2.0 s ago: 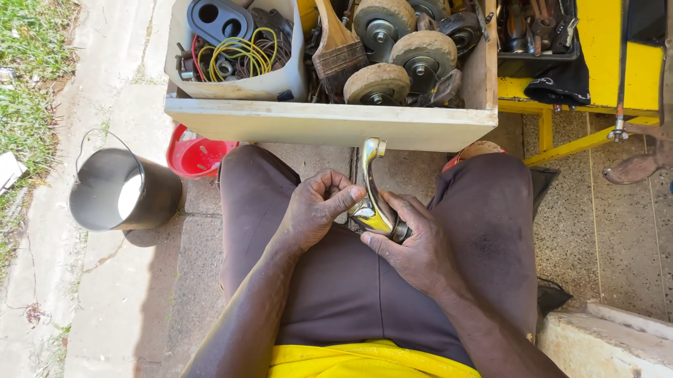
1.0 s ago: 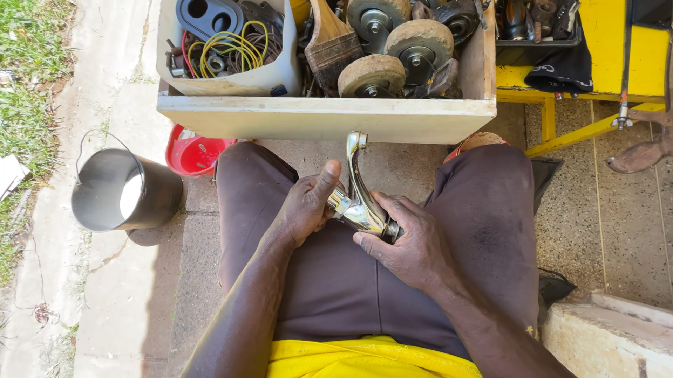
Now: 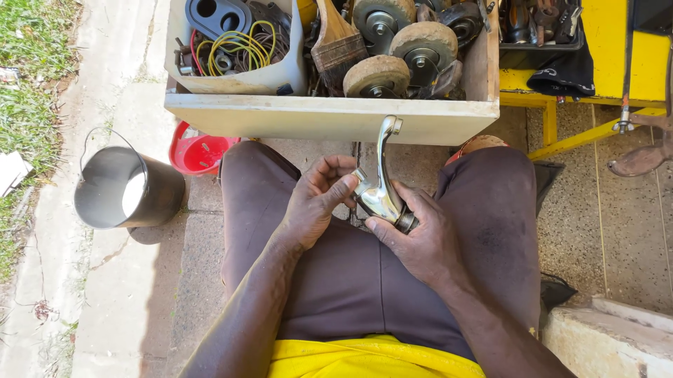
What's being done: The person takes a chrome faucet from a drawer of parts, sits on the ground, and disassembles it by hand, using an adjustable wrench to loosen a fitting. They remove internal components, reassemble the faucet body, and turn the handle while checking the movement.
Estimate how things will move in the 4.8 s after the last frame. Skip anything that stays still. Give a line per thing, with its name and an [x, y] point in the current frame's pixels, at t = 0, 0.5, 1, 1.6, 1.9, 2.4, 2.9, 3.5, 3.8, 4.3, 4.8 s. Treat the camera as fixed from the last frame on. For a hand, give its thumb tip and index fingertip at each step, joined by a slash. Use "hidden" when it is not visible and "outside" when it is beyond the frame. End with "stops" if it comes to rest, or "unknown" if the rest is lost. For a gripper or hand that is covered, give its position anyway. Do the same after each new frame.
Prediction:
chrome faucet: [381, 195] [385, 198] [392, 199] [397, 200] [395, 205] [396, 203] [387, 202] [391, 202] [396, 199] [399, 194] [380, 191]
left hand: [353, 177]/[354, 165] [356, 183]/[366, 165] [372, 189]/[376, 168] [366, 184]/[369, 167] [373, 195]/[374, 175] [372, 194]/[371, 174] [354, 180]/[354, 161] [361, 191]/[368, 167] [357, 191]/[369, 176] [380, 205]/[378, 185] [397, 206]/[392, 184]
right hand: [368, 219]/[393, 177] [454, 168]/[384, 172] [469, 170]/[397, 164] [483, 174]/[406, 168] [478, 176]/[404, 172] [481, 173]/[405, 169] [482, 175]/[394, 167] [401, 196]/[390, 189] [407, 191]/[396, 171] [409, 189]/[407, 162] [394, 194]/[402, 164]

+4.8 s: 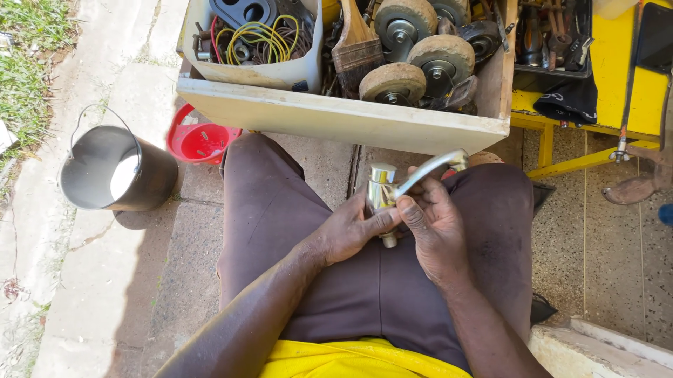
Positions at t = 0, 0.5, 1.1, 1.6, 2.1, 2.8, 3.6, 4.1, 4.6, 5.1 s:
chrome faucet: [389, 196] [382, 195] [396, 212] [377, 226] [379, 226] [369, 221] [371, 215] [382, 219] [376, 221] [381, 223]
left hand: [408, 212]/[401, 190] [382, 190]/[390, 177] [395, 211]/[414, 210] [389, 212]/[399, 224] [389, 209]/[399, 209] [374, 193]/[392, 184] [375, 187]/[386, 176] [394, 192]/[403, 203] [382, 195]/[391, 216] [385, 203]/[400, 204]
right hand: [403, 200]/[412, 171] [398, 204]/[403, 175] [410, 195]/[400, 205] [397, 206]/[396, 202] [411, 223]/[403, 211] [410, 215]/[412, 178] [409, 194]/[409, 178] [417, 199]/[417, 164] [408, 199]/[397, 179] [409, 199]/[409, 178]

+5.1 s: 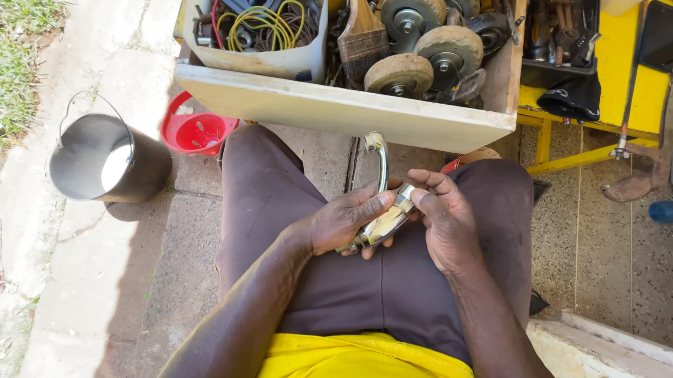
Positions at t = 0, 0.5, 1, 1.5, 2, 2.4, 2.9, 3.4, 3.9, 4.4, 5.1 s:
chrome faucet: [384, 217] [385, 215] [383, 210] [378, 211] [376, 212] [376, 211] [374, 216] [377, 204] [380, 207] [374, 215] [379, 220]
left hand: [390, 197]/[404, 198] [391, 209]/[403, 173] [403, 241]/[402, 164] [400, 255]/[411, 177] [382, 243]/[403, 208] [398, 253]/[415, 187] [404, 259]/[415, 189] [408, 223]/[388, 198] [401, 217]/[380, 215] [398, 212]/[394, 213] [399, 211]/[387, 222]
right hand: [413, 193]/[412, 172] [407, 219]/[411, 169] [401, 219]/[412, 170] [403, 217]/[411, 166] [413, 213]/[409, 172] [414, 215]/[412, 176] [414, 216]/[411, 180] [411, 196]/[402, 174] [411, 192]/[398, 178] [410, 190]/[400, 179] [404, 192]/[396, 186]

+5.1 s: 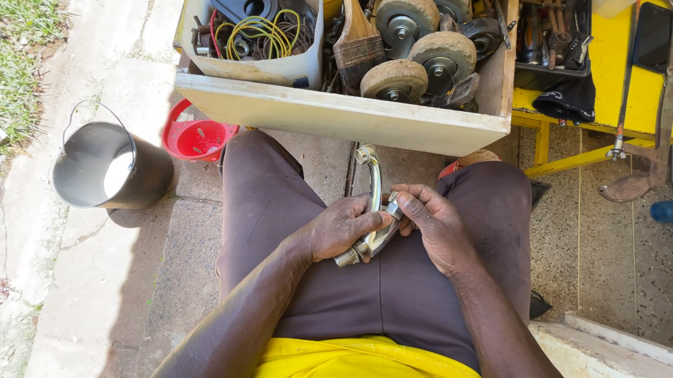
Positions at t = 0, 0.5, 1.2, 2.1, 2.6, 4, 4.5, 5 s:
chrome faucet: [377, 224] [379, 221] [385, 210] [348, 208] [342, 199] hidden hidden hidden
adjustable wrench: [577, 50] [577, 50] [577, 50] [577, 50] [577, 50] [613, 38] [619, 23] outside
left hand: [397, 214]/[385, 225] [394, 214]/[386, 230] [389, 208]/[388, 181] [343, 165]/[356, 195] [332, 156]/[342, 183] unknown
right hand: [402, 196]/[395, 190] [402, 197]/[393, 191] [402, 194]/[392, 185] [399, 201]/[382, 209] [373, 227]/[379, 206] [585, 49]/[597, 47] [599, 29]/[606, 31] outside

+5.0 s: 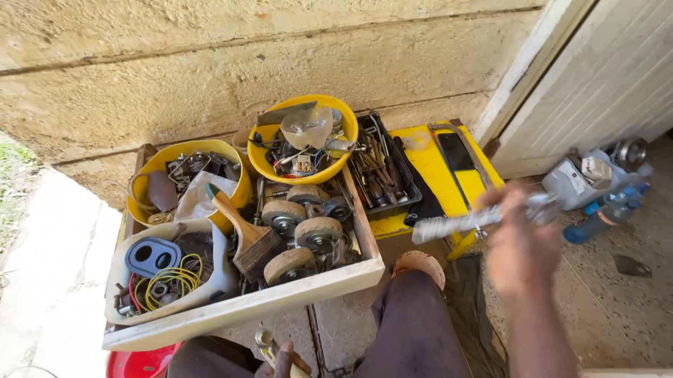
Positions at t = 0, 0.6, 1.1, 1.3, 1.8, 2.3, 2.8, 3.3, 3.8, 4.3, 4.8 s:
chrome faucet: hidden outside [309, 376] [309, 376] outside outside outside outside outside outside outside
adjustable wrench: [484, 218] outside outside outside outside outside outside outside outside outside outside
right hand: [498, 199]/[509, 194] [373, 341]/[357, 349] [373, 342]/[362, 357] [380, 337]/[361, 358] [376, 356]/[373, 375] [366, 343]/[360, 359] outside [352, 359]/[339, 362] [337, 372]/outside outside outside

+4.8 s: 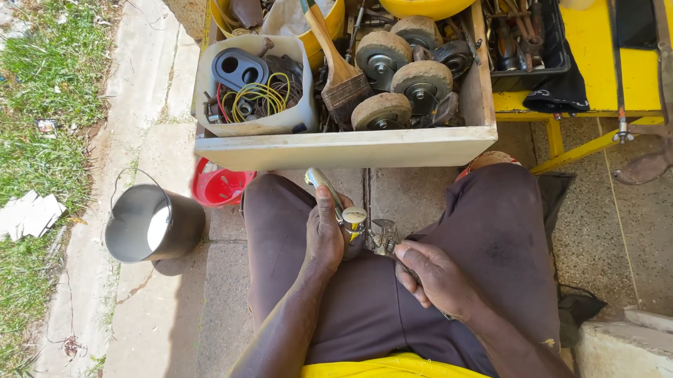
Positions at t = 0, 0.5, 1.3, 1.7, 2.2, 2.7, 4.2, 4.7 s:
chrome faucet: [348, 225] [348, 223] [345, 215] [348, 223] [381, 229] [370, 225] stops
adjustable wrench: [408, 266] [400, 262] [406, 246] [403, 254] [418, 209] [443, 297] [422, 293] [428, 296]
left hand: [319, 190]/[353, 215] [318, 188]/[352, 212] [324, 191]/[351, 208] [320, 190]/[354, 212] [381, 203]/[389, 223] [370, 203]/[387, 217] [371, 210]/[370, 231] [373, 213]/[368, 235]
right hand: [399, 248]/[410, 277] [391, 247]/[403, 274] [402, 243]/[413, 268] [396, 244]/[407, 266] [393, 219]/[399, 218] [435, 270]/[407, 272] [406, 255]/[396, 284] [408, 260]/[394, 279]

